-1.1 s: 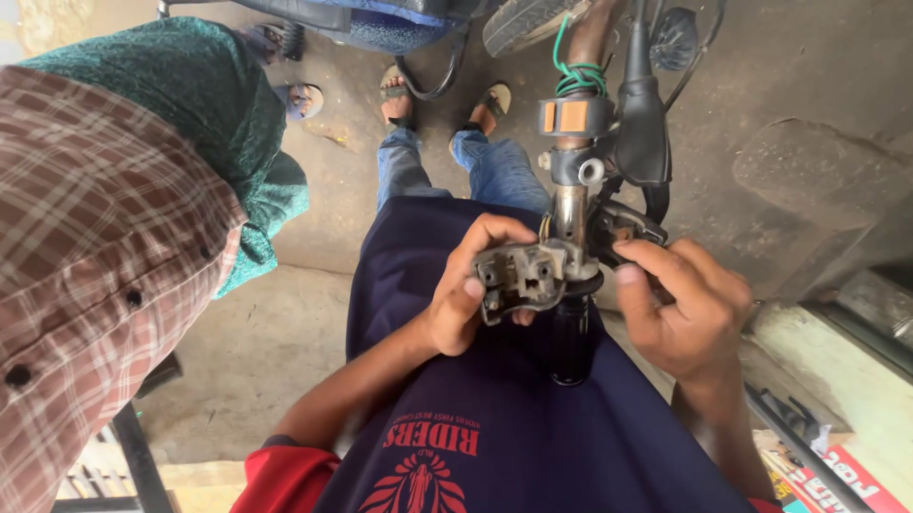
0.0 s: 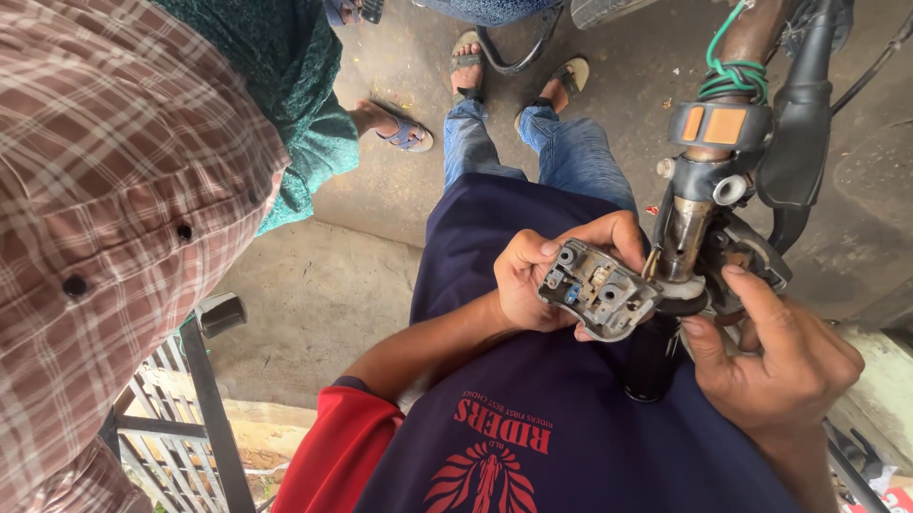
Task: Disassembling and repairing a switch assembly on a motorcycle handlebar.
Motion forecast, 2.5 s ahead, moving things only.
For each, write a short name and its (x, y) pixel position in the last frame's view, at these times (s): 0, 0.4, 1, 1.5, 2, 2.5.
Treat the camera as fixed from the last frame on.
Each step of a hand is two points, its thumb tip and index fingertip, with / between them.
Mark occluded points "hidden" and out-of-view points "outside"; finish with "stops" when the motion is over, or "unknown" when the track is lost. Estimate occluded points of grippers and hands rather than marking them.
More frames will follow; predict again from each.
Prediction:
grey open switch housing half: (598, 291) (619, 301) (672, 316) (625, 303) (618, 296) (558, 289)
left hand: (547, 249)/(628, 274) (566, 252)/(650, 284) (606, 294)/(686, 286) (569, 259)/(660, 290) (558, 241)/(636, 284) (515, 259)/(599, 248)
right hand: (685, 311)/(736, 267) (691, 293)/(734, 259) (686, 296)/(749, 260) (680, 297)/(734, 257) (723, 298)/(752, 257) outside

